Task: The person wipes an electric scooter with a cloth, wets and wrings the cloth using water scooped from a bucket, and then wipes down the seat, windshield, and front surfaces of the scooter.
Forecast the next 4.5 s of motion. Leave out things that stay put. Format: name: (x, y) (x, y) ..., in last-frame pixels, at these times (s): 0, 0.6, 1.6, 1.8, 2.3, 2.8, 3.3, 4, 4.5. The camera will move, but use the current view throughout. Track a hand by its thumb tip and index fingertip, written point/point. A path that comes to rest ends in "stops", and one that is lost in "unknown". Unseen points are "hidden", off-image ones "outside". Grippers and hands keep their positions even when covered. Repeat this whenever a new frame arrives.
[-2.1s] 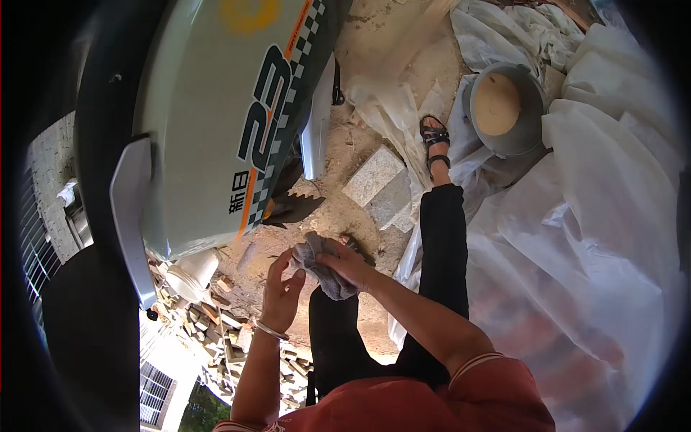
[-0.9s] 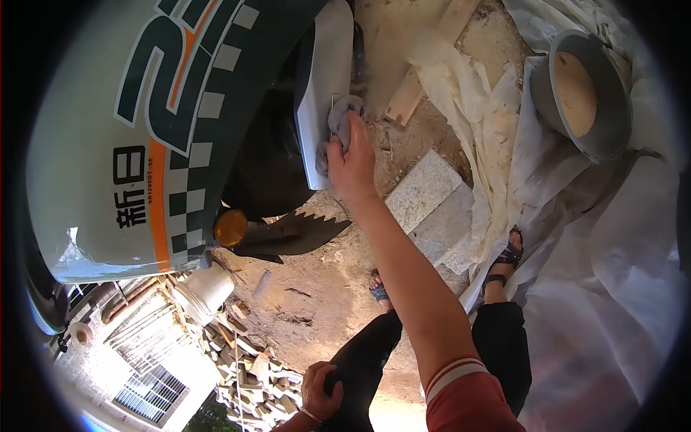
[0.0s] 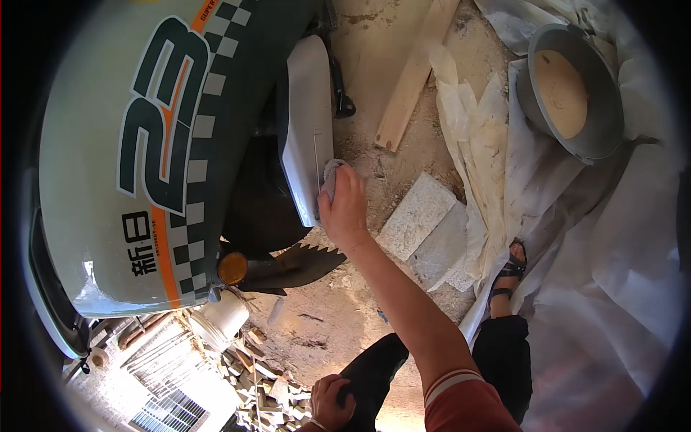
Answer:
grey cloth: (331, 178) (323, 125) (326, 123) (319, 175) (337, 106) (315, 143) (290, 155) (361, 321) (371, 379)
left hand: (352, 396)/(348, 382) (351, 394)/(347, 381) (356, 396)/(352, 383) (355, 394)/(350, 381) (354, 392)/(348, 379) (361, 411)/(357, 399) (354, 417)/(352, 406) (361, 425)/(357, 414) (372, 424)/(342, 396)
right hand: (324, 181)/(338, 160) (319, 80)/(328, 78) (280, 172)/(276, 153) (277, 114)/(275, 94) (342, 59)/(352, 56) (314, 152)/(326, 129) (290, 173)/(292, 137) (349, 302)/(353, 278) (363, 361)/(357, 358)

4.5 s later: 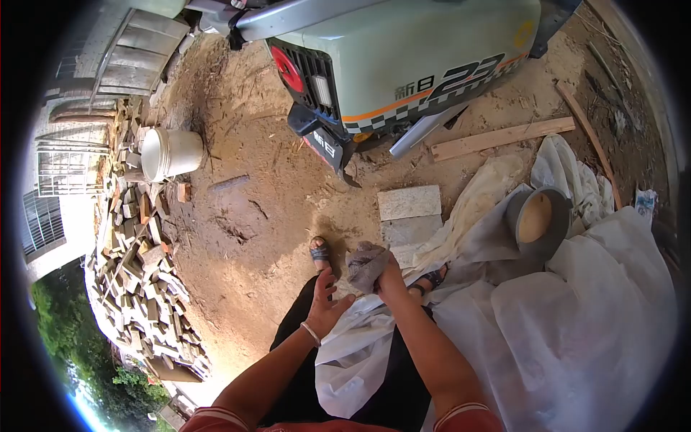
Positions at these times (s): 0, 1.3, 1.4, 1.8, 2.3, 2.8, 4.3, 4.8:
grey cloth: (365, 267) (137, 202) (128, 189) (126, 183) (145, 217) (158, 213) (148, 193) (151, 200)
metal water ladle: hidden (170, 149) (170, 149) (170, 149) (170, 149) (169, 153) (136, 172) (134, 177)
left hand: (353, 300)/(331, 270) (126, 213)/(128, 211) (121, 205)/(122, 203) (125, 190)/(130, 182) (144, 218)/(149, 215) (154, 213)/(161, 211) (146, 197)/(149, 193) (149, 201)/(152, 198)
right hand: (373, 250)/(365, 247) (142, 194)/(149, 189) (135, 183)/(141, 178) (123, 195)/(126, 187) (152, 165)/(155, 161) (168, 155)/(171, 152) (125, 171)/(126, 169) (122, 179)/(124, 176)

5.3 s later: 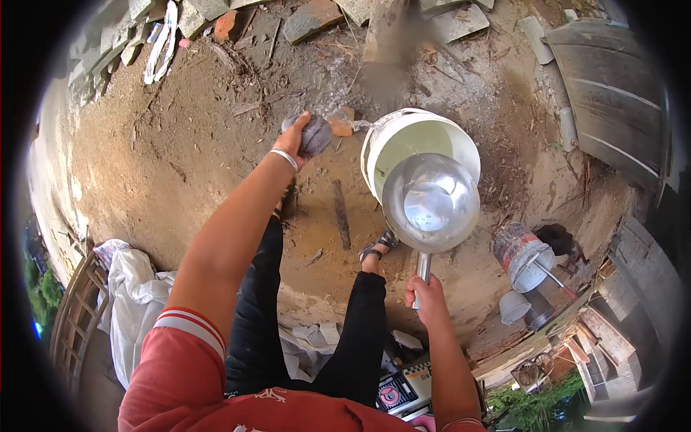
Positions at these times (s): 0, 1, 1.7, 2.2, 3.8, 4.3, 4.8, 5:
grey cloth: (310, 133) (165, 190) (146, 166) (156, 97) outside (333, 411) (319, 431) (313, 425)
metal water ladle: (430, 205) (422, 163) (422, 163) (422, 163) (422, 163) hidden hidden hidden
left hand: (307, 112)/(317, 121) (189, 209)/(215, 188) (145, 184)/(161, 181) (189, 118)/(193, 107) outside (338, 420)/(332, 413) outside outside
right hand: (411, 277)/(412, 276) (132, 180)/(142, 178) (138, 109)/(144, 122) (136, 64)/(131, 70) (366, 430)/(364, 424) (326, 404)/(325, 405) (299, 419)/(295, 413) (311, 426)/(315, 424)

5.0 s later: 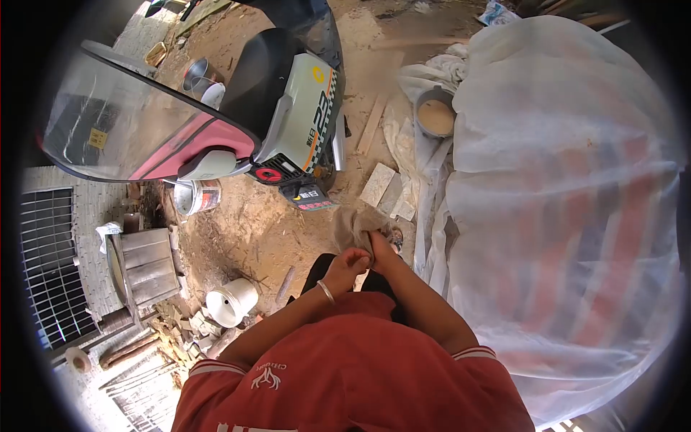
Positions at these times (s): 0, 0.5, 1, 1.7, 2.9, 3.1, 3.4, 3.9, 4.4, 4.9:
grey cloth: (356, 229) (387, 200) (300, 85) (275, 48) (272, 49) (261, 44) (247, 74) (231, 90) (231, 79) (232, 116)
left hand: (366, 259)/(367, 256) (347, 218)/(347, 218) (299, 194)/(301, 198) (338, 133)/(336, 134) (254, 80)/(243, 81) (253, 81)/(242, 80) (238, 85)/(228, 89) (317, 120)/(307, 121) (343, 155)/(344, 158) (346, 133)/(346, 135)
right hand: (362, 228)/(348, 233) (391, 191)/(380, 193) (297, 82)/(297, 90) (277, 50)/(283, 38) (268, 56)/(263, 46) (260, 41)/(258, 29) (252, 88)/(243, 84) (239, 103)/(222, 98) (231, 71)/(234, 67) (245, 122)/(232, 124)

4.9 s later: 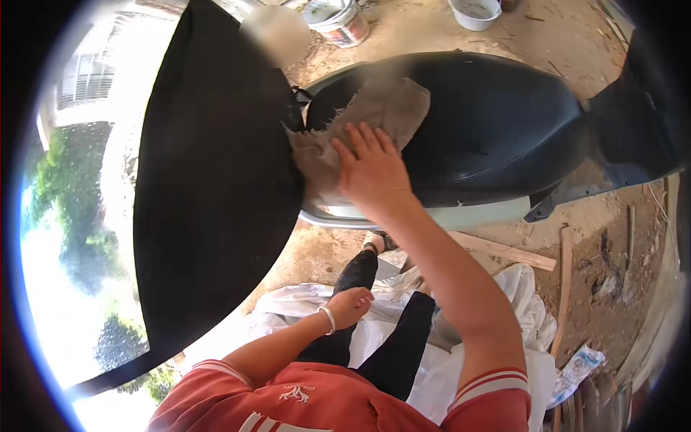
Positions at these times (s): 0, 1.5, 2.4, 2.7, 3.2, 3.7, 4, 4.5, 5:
grey cloth: (362, 130) hidden (208, 129) (222, 42) (287, 110) (230, 245) (270, 181) hidden hidden
scooter canopy curtain with clear window: (184, 194) (184, 194) (175, 154) (168, 168) (184, 206) (173, 185) (153, 183) (165, 216) (143, 217)
left hand: (369, 304)/(370, 299) (270, 265)/(266, 249) (269, 287)/(266, 274) (269, 293)/(265, 279) (258, 286)/(254, 276) (179, 270)/(187, 253) (140, 175)/(136, 156) (174, 290)/(178, 282) (220, 357)/(230, 346)
right hand: (346, 171)/(342, 139) (274, 105)/(283, 101) (175, 181)/(148, 157) (186, 57)/(172, 54) (270, 126)/(275, 114) (216, 269)/(213, 243) (149, 217)/(141, 174) (220, 156)/(207, 134) (206, 210)/(189, 173)

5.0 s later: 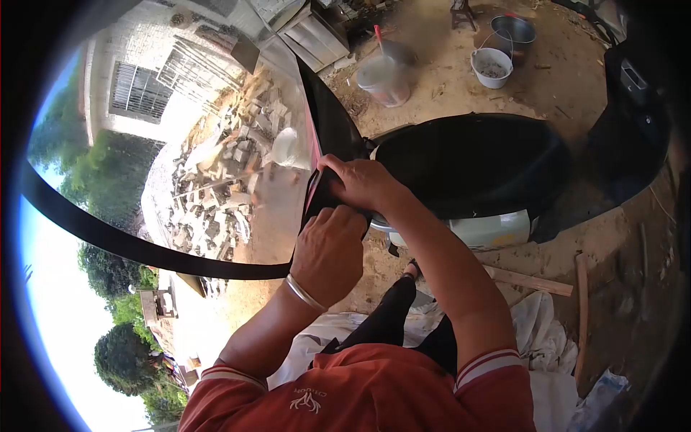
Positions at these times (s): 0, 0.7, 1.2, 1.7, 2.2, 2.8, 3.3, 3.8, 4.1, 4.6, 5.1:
grey cloth: hidden hidden hidden (406, 283) (407, 293) (420, 302) (425, 278) (373, 194) (336, 160) (347, 126) (523, 156)
scooter canopy curtain with clear window: (313, 173) (305, 159) (317, 146) (292, 175) (285, 181) (291, 167) (311, 165) (302, 169) stops
left hand: (352, 236)/(362, 227) (306, 208)/(304, 193) (325, 164)/(318, 153) (313, 160)/(314, 151) (336, 175)/(336, 168) (296, 155)/(295, 149) (333, 199)/(324, 201) (356, 301)/(366, 285) (312, 331)/(310, 323) (310, 328)/(312, 327) (337, 312)/(341, 310)
right hand: (333, 187)/(327, 166) (336, 171)/(328, 156) (349, 184)/(341, 161) (413, 275)/(414, 269) (413, 288)/(415, 287) (433, 281)/(424, 282) (434, 256)/(421, 247) (377, 187)/(374, 187) (312, 175)/(310, 161) (319, 126)/(328, 118) (522, 158)/(527, 149)

